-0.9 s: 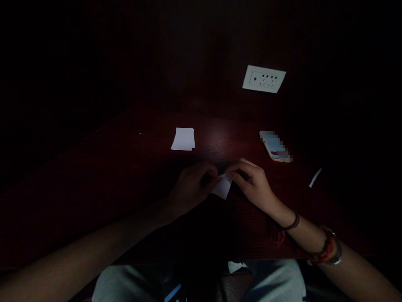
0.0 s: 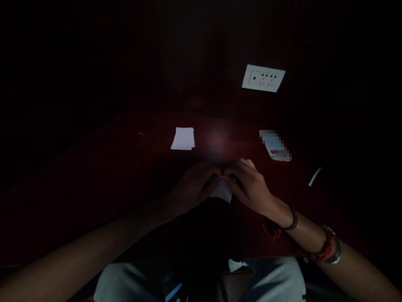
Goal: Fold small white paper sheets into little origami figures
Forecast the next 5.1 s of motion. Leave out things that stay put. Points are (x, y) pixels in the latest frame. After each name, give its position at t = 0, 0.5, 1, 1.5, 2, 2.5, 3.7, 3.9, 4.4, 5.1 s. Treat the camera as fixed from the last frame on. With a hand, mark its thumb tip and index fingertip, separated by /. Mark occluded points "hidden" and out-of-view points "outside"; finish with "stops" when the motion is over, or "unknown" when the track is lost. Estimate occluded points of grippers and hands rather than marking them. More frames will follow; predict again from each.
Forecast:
folded white paper: (222, 190) (223, 187) (222, 190) (223, 187) (223, 183) (220, 189) (223, 179) (221, 178) stops
left hand: (220, 178)/(221, 179) (219, 178)/(221, 175) (219, 178)/(219, 177) (218, 176)/(219, 176) (215, 172)/(215, 174) (215, 182)/(225, 171) (220, 185)/(222, 167) (218, 185)/(221, 173) (216, 182)/(216, 172) (217, 183)/(217, 173)
right hand: (227, 179)/(223, 180) (228, 178)/(225, 180) (228, 179)/(226, 181) (231, 172)/(228, 175) (229, 175)/(227, 169) (228, 180)/(226, 176) (229, 174)/(227, 160) (226, 171)/(226, 159) (227, 176)/(228, 156) (225, 178)/(224, 157)

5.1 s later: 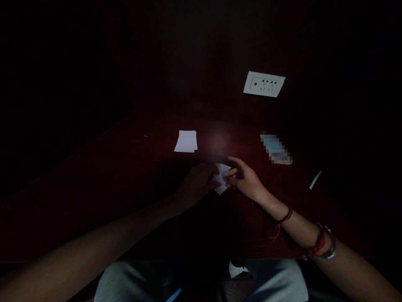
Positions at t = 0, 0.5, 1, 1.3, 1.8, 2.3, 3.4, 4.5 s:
folded white paper: (222, 178) (221, 178) (222, 180) (221, 183) (220, 187) (218, 173) (222, 165) (222, 174)
left hand: (219, 184)/(219, 174) (218, 184)/(219, 171) (219, 184)/(220, 167) (216, 179)/(219, 175) (215, 184)/(216, 180) (216, 176)/(216, 174) stops
right hand: (227, 179)/(226, 159) (227, 182)/(222, 164) (228, 178)/(222, 173) (225, 182)/(221, 178) (221, 183)/(220, 181) (227, 178)/(223, 171) (227, 174)/(220, 172) (229, 172)/(223, 168)

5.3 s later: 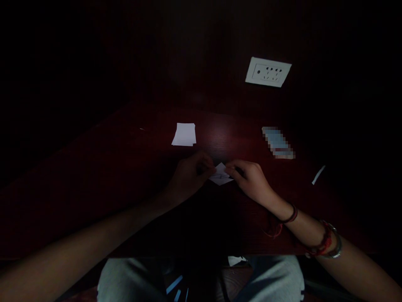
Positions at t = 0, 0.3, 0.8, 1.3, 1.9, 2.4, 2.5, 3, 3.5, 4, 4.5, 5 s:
folded white paper: (220, 174) (223, 174) (219, 176) (220, 177) (220, 178) (218, 177) (218, 177) (218, 176) (219, 178) (219, 179) (220, 181) (222, 183)
left hand: (214, 170)/(212, 166) (220, 175)/(218, 162) (215, 177)/(217, 165) (216, 174)/(218, 176) (211, 182)/(219, 179) (201, 184)/(217, 178) (199, 184)/(217, 177) (198, 187)/(215, 178) (201, 185)/(216, 179) (205, 186)/(217, 181) (202, 188)/(219, 183) (201, 188)/(221, 184)
right hand: (228, 170)/(224, 172) (229, 170)/(226, 173) (225, 177)/(222, 172) (225, 177)/(224, 174) (226, 180)/(220, 177) (229, 181)/(218, 179) (228, 182)/(218, 180) (228, 180)/(218, 177) (228, 181)/(218, 180) (228, 182)/(216, 179) (231, 182)/(223, 176) (232, 186)/(224, 180)

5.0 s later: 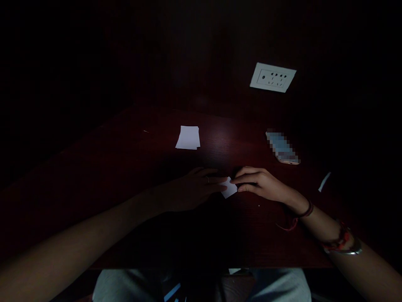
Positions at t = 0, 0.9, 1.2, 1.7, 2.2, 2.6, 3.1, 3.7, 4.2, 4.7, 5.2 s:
folded white paper: (229, 188) (227, 188) (226, 189) (224, 188) (226, 189) (227, 187) (227, 187) (224, 190) (226, 184) (223, 180) (226, 186)
left hand: (207, 193)/(227, 189) (207, 194)/(226, 193) (206, 192)/(226, 194) (208, 190)/(227, 192) (206, 195)/(226, 194) (212, 198)/(228, 193) (215, 199)/(229, 194) (221, 185)/(220, 180) (226, 176)/(227, 178) (220, 171)/(221, 174) (214, 195)/(223, 189)
right hand: (240, 191)/(231, 185) (239, 193)/(232, 186) (241, 191)/(231, 190) (238, 193)/(231, 192) (236, 187)/(232, 189) (235, 186)/(231, 187) (238, 192)/(232, 190) (230, 186)/(228, 182) (233, 179)/(231, 179) (235, 181)/(230, 175) (236, 188)/(228, 184)

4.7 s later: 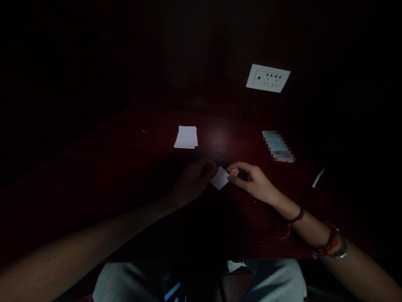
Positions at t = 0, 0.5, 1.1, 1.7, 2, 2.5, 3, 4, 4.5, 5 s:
folded white paper: (220, 178) (223, 183) (224, 184) (223, 188) (222, 189) (222, 189) (224, 186) (224, 184) (221, 186) (221, 186)
left hand: (217, 169)/(218, 172) (211, 192)/(220, 186) (210, 194)/(224, 189) (202, 188)/(224, 190) (202, 186)/(222, 190) (202, 187)/(223, 189) (209, 196)/(224, 192) (211, 192)/(227, 187) (201, 189)/(224, 188) (200, 189)/(223, 189)
right hand: (231, 178)/(227, 173) (232, 185)/(225, 182) (234, 188)/(227, 185) (236, 193)/(231, 192) (235, 194)/(231, 194) (232, 192)/(231, 194) (235, 183)/(233, 187) (230, 180)/(230, 181) (234, 193)/(228, 194) (235, 191)/(231, 194)

